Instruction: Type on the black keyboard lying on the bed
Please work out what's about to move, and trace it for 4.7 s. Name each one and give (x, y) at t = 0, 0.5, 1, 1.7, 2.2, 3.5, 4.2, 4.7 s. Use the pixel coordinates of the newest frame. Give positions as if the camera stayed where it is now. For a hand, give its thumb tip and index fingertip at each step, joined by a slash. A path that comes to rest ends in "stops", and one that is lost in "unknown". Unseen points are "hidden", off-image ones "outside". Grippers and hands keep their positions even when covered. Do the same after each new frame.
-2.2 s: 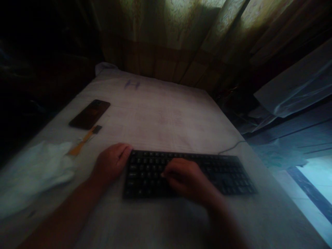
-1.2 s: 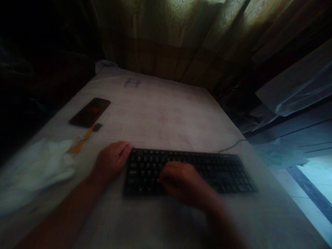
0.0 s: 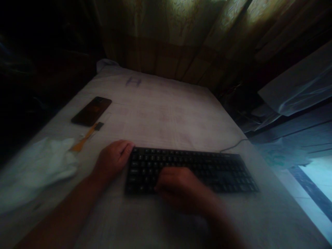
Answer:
right hand: (162, 190)/(158, 196) (171, 189)/(167, 195) (181, 187)/(176, 191) (163, 194)/(162, 200) (177, 186)/(172, 189) (161, 170)/(153, 166) (163, 176)/(155, 173) (159, 184)/(151, 180)

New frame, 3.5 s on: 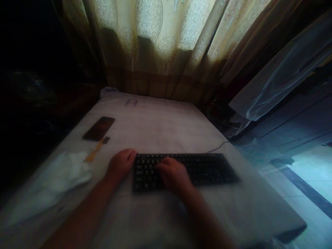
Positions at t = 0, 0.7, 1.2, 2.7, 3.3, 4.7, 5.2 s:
right hand: (161, 170)/(155, 168) (163, 173)/(157, 172) (160, 180)/(154, 179) (157, 180)/(154, 184) (159, 179)/(155, 184) (158, 163)/(152, 163) (156, 168)/(151, 169)

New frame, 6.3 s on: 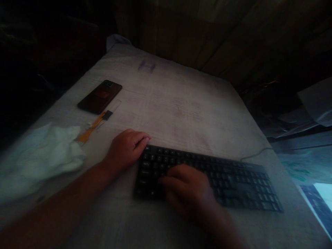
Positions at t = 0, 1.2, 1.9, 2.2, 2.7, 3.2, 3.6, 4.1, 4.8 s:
right hand: (169, 184)/(161, 184) (160, 195)/(156, 201) (165, 167)/(158, 163) (165, 170)/(155, 166) (166, 174)/(157, 171) (165, 179)/(154, 177) (152, 164)/(145, 164) (154, 166)/(149, 169) (150, 172)/(146, 177)

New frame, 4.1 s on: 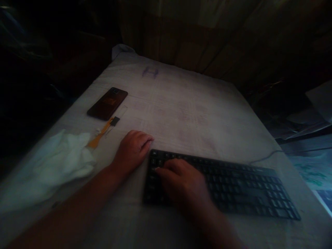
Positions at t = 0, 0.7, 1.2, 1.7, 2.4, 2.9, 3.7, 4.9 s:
left hand: (151, 141)/(153, 141) (152, 143)/(153, 141) (152, 143)/(153, 142) (152, 144)/(153, 142) (152, 143)/(154, 142) (135, 129)/(141, 126) (137, 130)/(143, 127) (144, 213)/(165, 173)
right hand: (162, 172)/(158, 175) (159, 178)/(155, 182) (159, 185)/(153, 190) (164, 189)/(156, 193) (159, 202)/(149, 204) (150, 152)/(148, 156) (139, 186)/(142, 194) (234, 188)/(225, 178)

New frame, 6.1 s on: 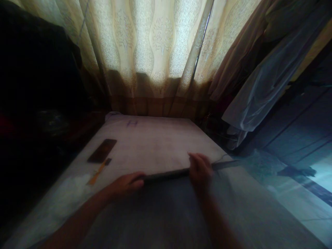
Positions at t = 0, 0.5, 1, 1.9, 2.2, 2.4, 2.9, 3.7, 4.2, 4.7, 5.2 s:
black keyboard: (184, 172) (174, 166) (173, 166) (174, 166) (173, 166) (174, 166) (174, 167) (177, 166) stops
left hand: (143, 182)/(147, 177) (138, 170)/(141, 164) (138, 172)/(140, 168) (137, 172)/(139, 169) (137, 173)/(139, 168) (137, 173)/(139, 168) (135, 173)/(138, 166) (149, 167)/(149, 164) (151, 166)/(157, 163) stops
right hand: (192, 158)/(187, 153) (183, 145)/(180, 142) (151, 168)/(144, 165) (145, 169)/(140, 165) (142, 170)/(137, 167) (149, 167)/(144, 164) (156, 168)/(149, 163) (162, 166)/(155, 161) (166, 164)/(159, 165) (169, 161)/(163, 164) (163, 163)/(156, 166)

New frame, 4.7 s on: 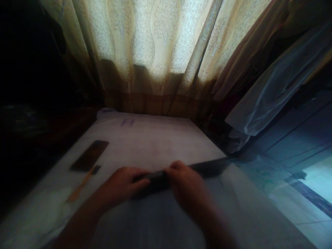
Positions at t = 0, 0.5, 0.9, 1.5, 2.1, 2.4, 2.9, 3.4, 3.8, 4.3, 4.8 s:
black keyboard: (177, 178) (178, 178) (177, 177) (176, 177) (176, 176) (176, 178) (176, 177) (168, 180) (167, 179) (166, 178) (163, 178)
left hand: (148, 181)/(156, 177) (149, 181)/(154, 175) (148, 178)/(154, 172) (152, 177)/(154, 170) (153, 177)/(155, 169) (154, 177)/(155, 170) (154, 177)/(156, 171) (139, 177)/(143, 171) (154, 176)/(156, 170) (156, 175)/(157, 169) (154, 174)/(153, 170)
right hand: (170, 175)/(163, 179) (163, 179)/(154, 182) (175, 172)/(167, 173) (191, 165)/(183, 162) (192, 166)/(183, 163) (179, 171)/(170, 172) (196, 166)/(187, 162) (196, 164)/(187, 161) (189, 166)/(180, 164) (201, 163)/(191, 160) (206, 162)/(197, 159)

